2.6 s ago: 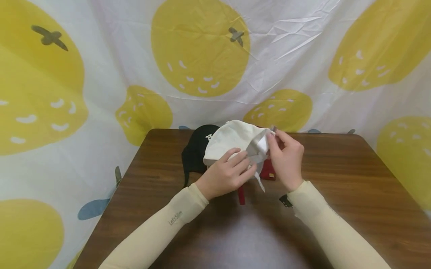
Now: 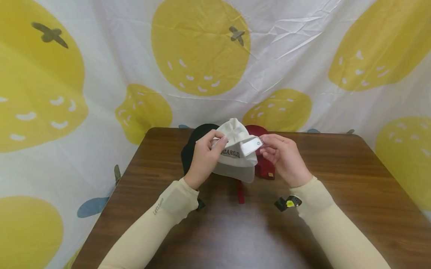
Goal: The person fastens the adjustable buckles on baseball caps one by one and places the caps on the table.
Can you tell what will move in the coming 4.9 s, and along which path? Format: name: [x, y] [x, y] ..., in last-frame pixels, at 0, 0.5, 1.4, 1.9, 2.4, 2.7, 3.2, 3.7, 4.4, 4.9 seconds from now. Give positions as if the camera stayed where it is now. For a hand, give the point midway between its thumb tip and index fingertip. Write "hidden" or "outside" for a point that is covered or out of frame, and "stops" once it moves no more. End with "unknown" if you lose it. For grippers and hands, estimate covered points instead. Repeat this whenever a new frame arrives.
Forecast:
left hand: [228, 140] [225, 135] [224, 136] [230, 139] [233, 142] [234, 142] [235, 145] [239, 145] [238, 148] [241, 149]
right hand: [262, 137] [259, 137] [252, 139] [249, 141] [247, 140] [247, 141] [248, 142] [247, 143] [243, 146] [244, 145]

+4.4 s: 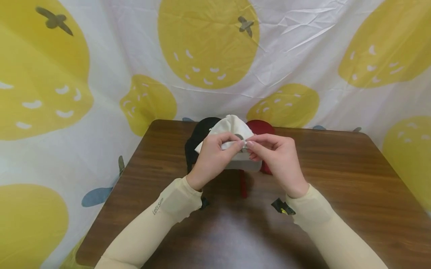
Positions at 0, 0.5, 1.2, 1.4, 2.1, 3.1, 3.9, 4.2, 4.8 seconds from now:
white baseball cap: [233, 140] [233, 141] [236, 136] [236, 137] [237, 138] [240, 141] [243, 141] stops
right hand: [250, 141] [250, 141] [250, 141] [251, 142] [252, 144] [255, 141] [259, 142] stops

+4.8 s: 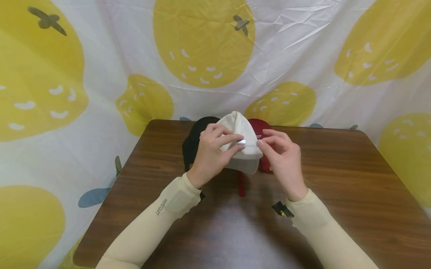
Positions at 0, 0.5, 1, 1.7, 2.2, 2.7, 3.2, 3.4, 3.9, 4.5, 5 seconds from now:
right hand: [258, 141] [259, 141] [260, 141] [262, 142] [262, 143] [264, 144] [265, 142] stops

